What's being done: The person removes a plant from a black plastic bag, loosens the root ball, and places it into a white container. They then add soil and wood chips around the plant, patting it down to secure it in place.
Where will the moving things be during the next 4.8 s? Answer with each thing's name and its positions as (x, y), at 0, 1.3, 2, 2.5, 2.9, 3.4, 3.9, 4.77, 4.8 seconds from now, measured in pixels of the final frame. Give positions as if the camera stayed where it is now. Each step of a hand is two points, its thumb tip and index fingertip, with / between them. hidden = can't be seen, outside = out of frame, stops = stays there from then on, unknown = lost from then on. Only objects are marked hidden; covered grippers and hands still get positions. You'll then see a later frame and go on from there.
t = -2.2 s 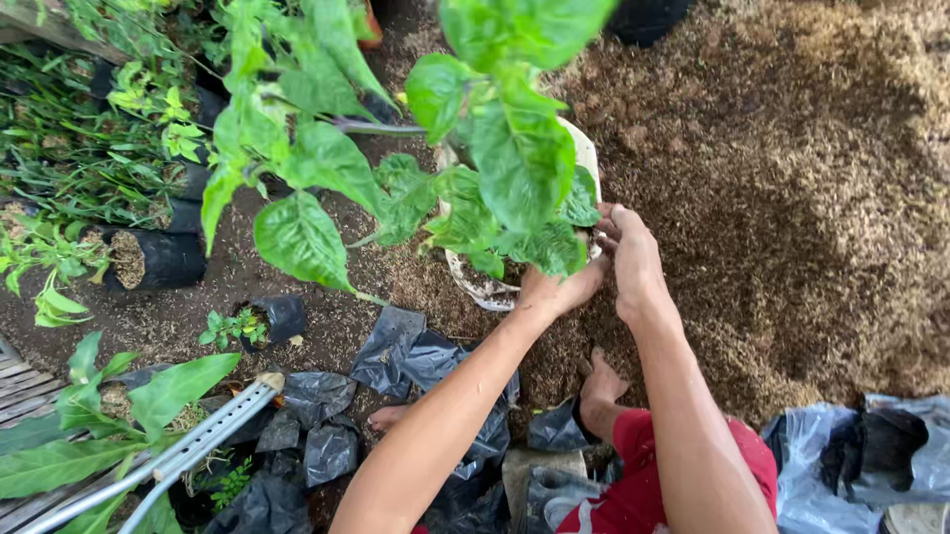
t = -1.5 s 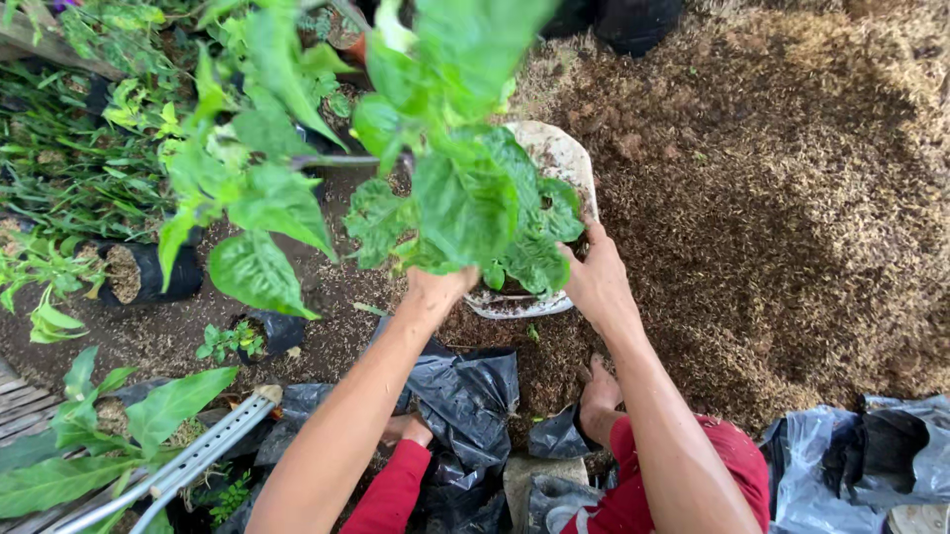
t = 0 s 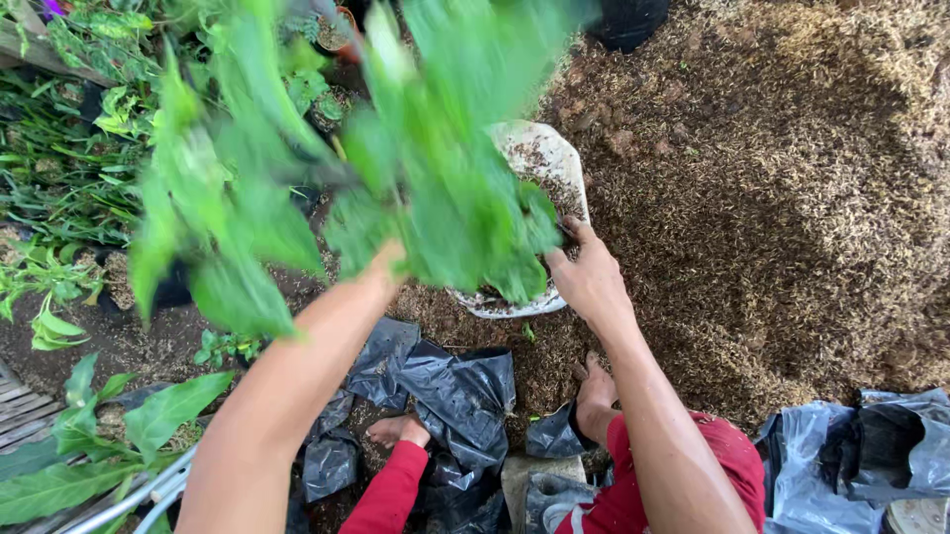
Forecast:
left hand: (463, 229)/(467, 209) (593, 244)/(589, 245) (428, 228)/(455, 220) (463, 252)/(456, 250) (455, 236)/(456, 251) (448, 253)/(445, 268) (683, 356)/(683, 320) (730, 321)/(728, 287) (723, 324)/(719, 292)
right hand: (550, 250)/(570, 214) (614, 210)/(587, 208) (563, 232)/(557, 223) (555, 238)/(581, 237) (580, 214)/(589, 206) (555, 222)/(579, 199) (574, 239)/(597, 206) (629, 214)/(641, 186) (624, 215)/(634, 187)

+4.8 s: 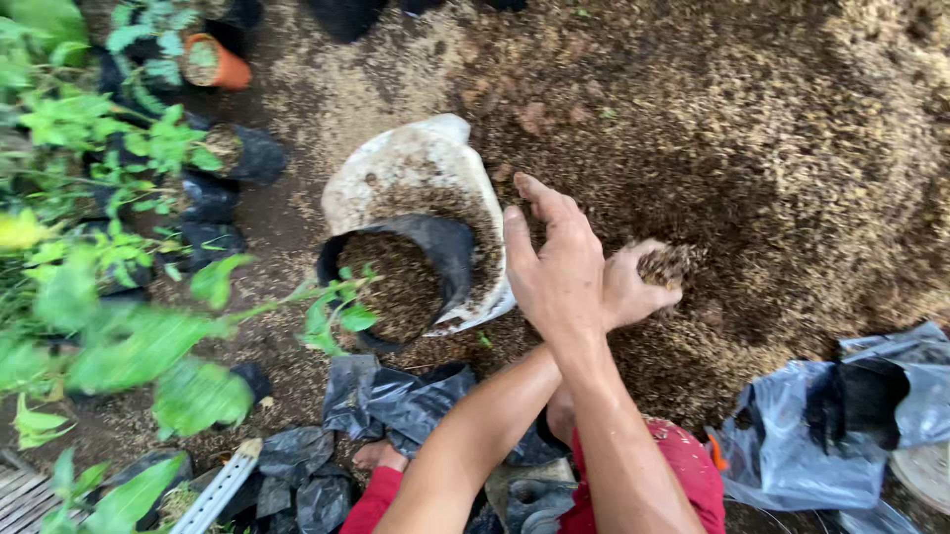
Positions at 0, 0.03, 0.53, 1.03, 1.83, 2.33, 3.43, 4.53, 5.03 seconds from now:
leafy plant in black plastic bag: (393, 282) (392, 280) (376, 284) (379, 289) (396, 272) (398, 267) (384, 263) (402, 260) (407, 256)
handful of soil and wood chips: (663, 266) (649, 271) (358, 355) (352, 243) hidden hidden hidden hidden hidden
left hand: (677, 290)/(672, 251) (669, 296)/(662, 259) (372, 365)/(369, 332) (349, 282)/(370, 227) (382, 234)/(410, 223) (387, 233)/(392, 234) (373, 237)/(380, 212) (343, 252)/(381, 248) (363, 247)/(380, 245)
right hand: (506, 217)/(517, 179) (501, 219)/(510, 181) (345, 326)/(331, 263) (336, 356)/(341, 307) (345, 354)/(348, 304) (346, 347)/(348, 301) (357, 310)/(356, 271) (418, 263)/(456, 214) (426, 264)/(457, 226)

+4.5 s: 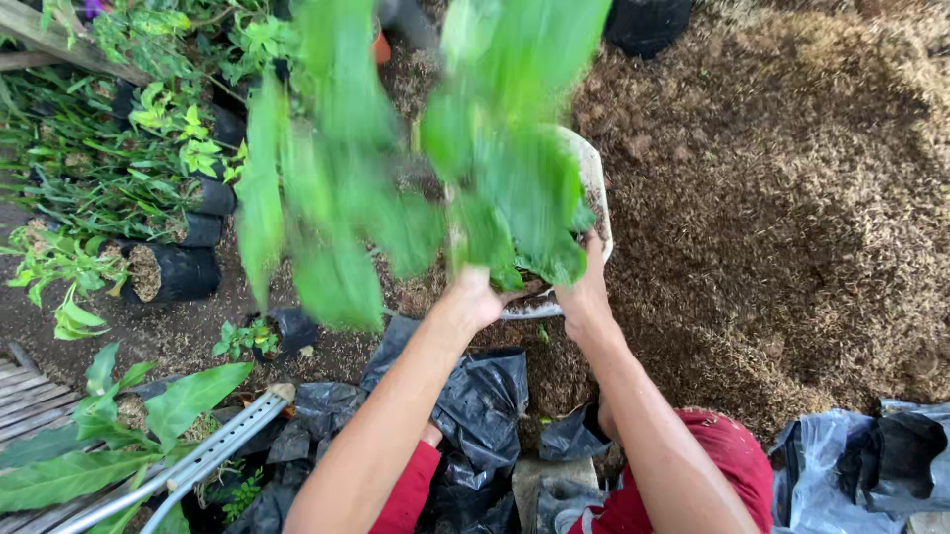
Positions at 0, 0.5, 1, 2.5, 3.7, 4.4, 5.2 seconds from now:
leafy plant in black plastic bag: (522, 240) (518, 241) (519, 240) (525, 238) (525, 238) (508, 226) (519, 235)
left hand: (477, 219)/(499, 228) (479, 225)/(485, 229) (507, 210)/(502, 215) (508, 318)/(512, 284) (605, 216)/(594, 226) (485, 280)/(480, 267) (494, 198)/(494, 174)
right hand: (545, 243)/(578, 212) (546, 247)/(571, 225) (552, 250)/(571, 224) (574, 236)/(570, 225) (629, 216)/(601, 224) (535, 241)/(564, 210) (554, 239)/(577, 202)

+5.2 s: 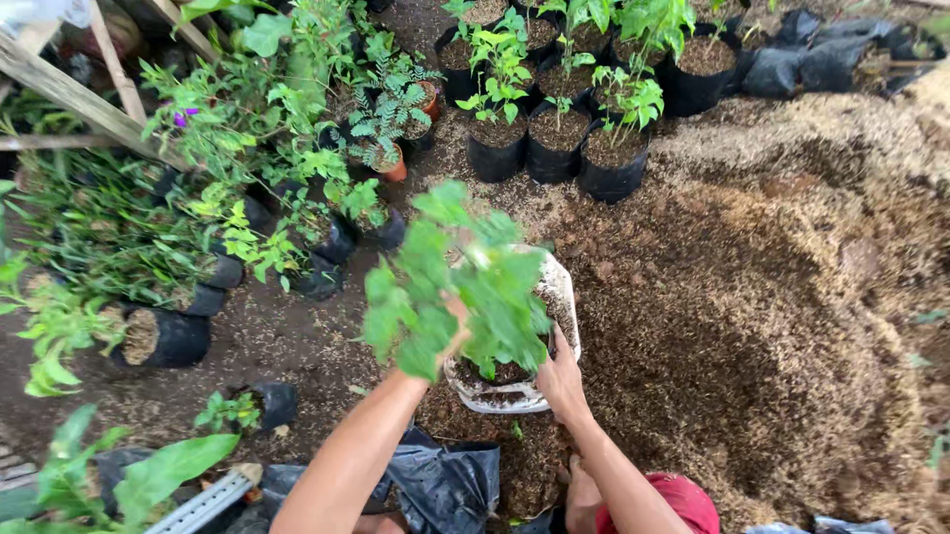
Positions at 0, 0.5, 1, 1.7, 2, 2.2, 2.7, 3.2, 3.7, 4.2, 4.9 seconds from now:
leafy plant in black plastic bag: (505, 341) (509, 337) (518, 328) (512, 336) (517, 339) (512, 339) (513, 327) (507, 336) (501, 349) (562, 349) (532, 349)
left hand: (487, 309)/(488, 289) (513, 297)/(516, 279) (475, 332)/(475, 352) (448, 291)/(462, 286) (503, 255)/(518, 255) (510, 297)/(498, 272) (462, 333)/(457, 346) (461, 334)/(452, 330) (577, 466)/(571, 445) (698, 393)/(682, 329) (696, 389)/(669, 366)
right hand: (534, 348)/(554, 318) (531, 283)/(536, 285) (546, 298)/(555, 292) (544, 322)/(568, 321) (535, 339)/(566, 324) (542, 346)/(561, 346) (561, 305)/(563, 313) (545, 330)/(562, 331) (554, 349)/(555, 334) (631, 331)/(632, 321) (607, 325)/(610, 317)

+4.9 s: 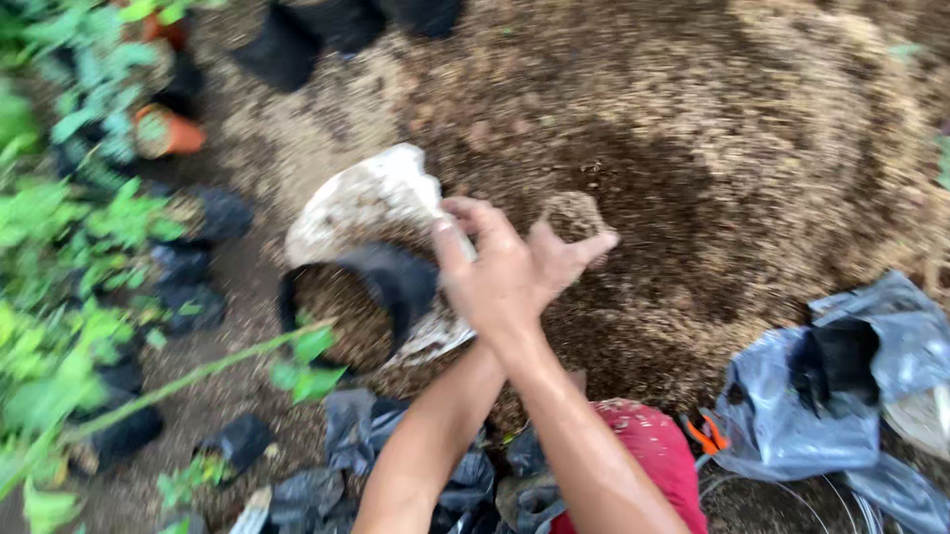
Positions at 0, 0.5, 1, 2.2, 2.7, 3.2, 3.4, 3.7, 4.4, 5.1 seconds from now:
leafy plant in black plastic bag: (353, 309) (325, 301) (345, 291) (342, 296) (354, 290) (351, 291) (357, 287) (364, 291) (339, 297) (351, 291)
handful of soil and wood chips: (572, 217) (427, 293) (291, 365) hidden hidden hidden hidden hidden hidden hidden
left hand: (612, 227)/(581, 206) (525, 331)/(527, 322) (264, 364)/(278, 332) (319, 304)/(326, 266) (331, 311)/(311, 278) (323, 277)/(320, 267) (334, 262)/(342, 251) (361, 256)/(373, 242) unknown
right hand: (441, 222)/(450, 203) (364, 304)/(339, 257) (355, 337)/(338, 289) (333, 344)/(323, 312) (351, 326)/(333, 300) (333, 338)/(313, 323) (341, 349)/(329, 318) (342, 343)/(332, 312) (344, 331)/(331, 305) (361, 328)/(351, 298)

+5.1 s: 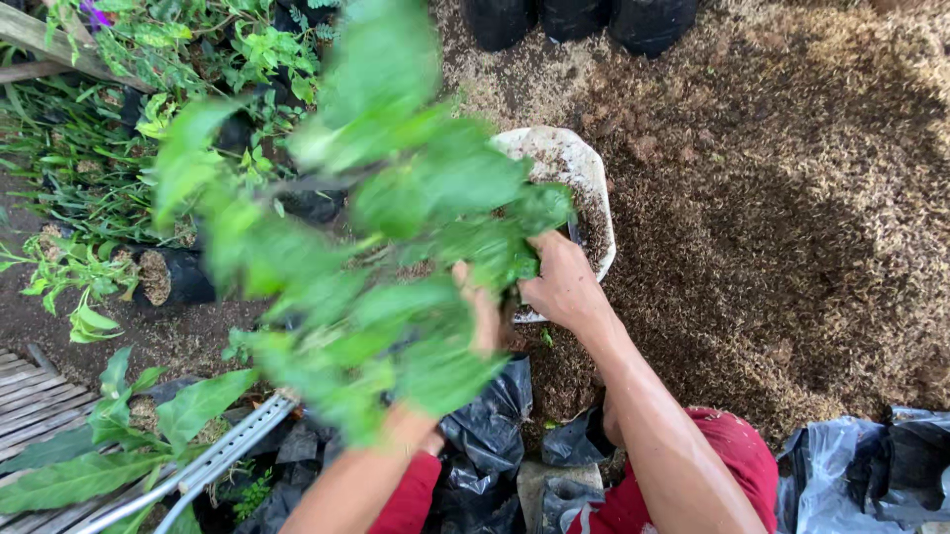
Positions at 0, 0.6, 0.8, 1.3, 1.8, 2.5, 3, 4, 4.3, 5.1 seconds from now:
left hand: (503, 297)/(506, 277) (467, 273)/(468, 251) (487, 229)/(487, 208) (492, 201)/(493, 179) (520, 191)/(521, 166) (485, 247)/(480, 221) (523, 309)/(512, 280) (541, 268)/(552, 250) (542, 271)/(553, 256) (494, 272)/(484, 265)
right hand: (520, 275)/(518, 247) (505, 276)/(508, 255) (511, 276)/(511, 254) (519, 276)/(516, 253) (523, 284)/(520, 253) (534, 275)/(530, 257) (555, 253)/(554, 218) (569, 246)/(580, 227) (575, 246)/(583, 229) (549, 254)/(584, 212)

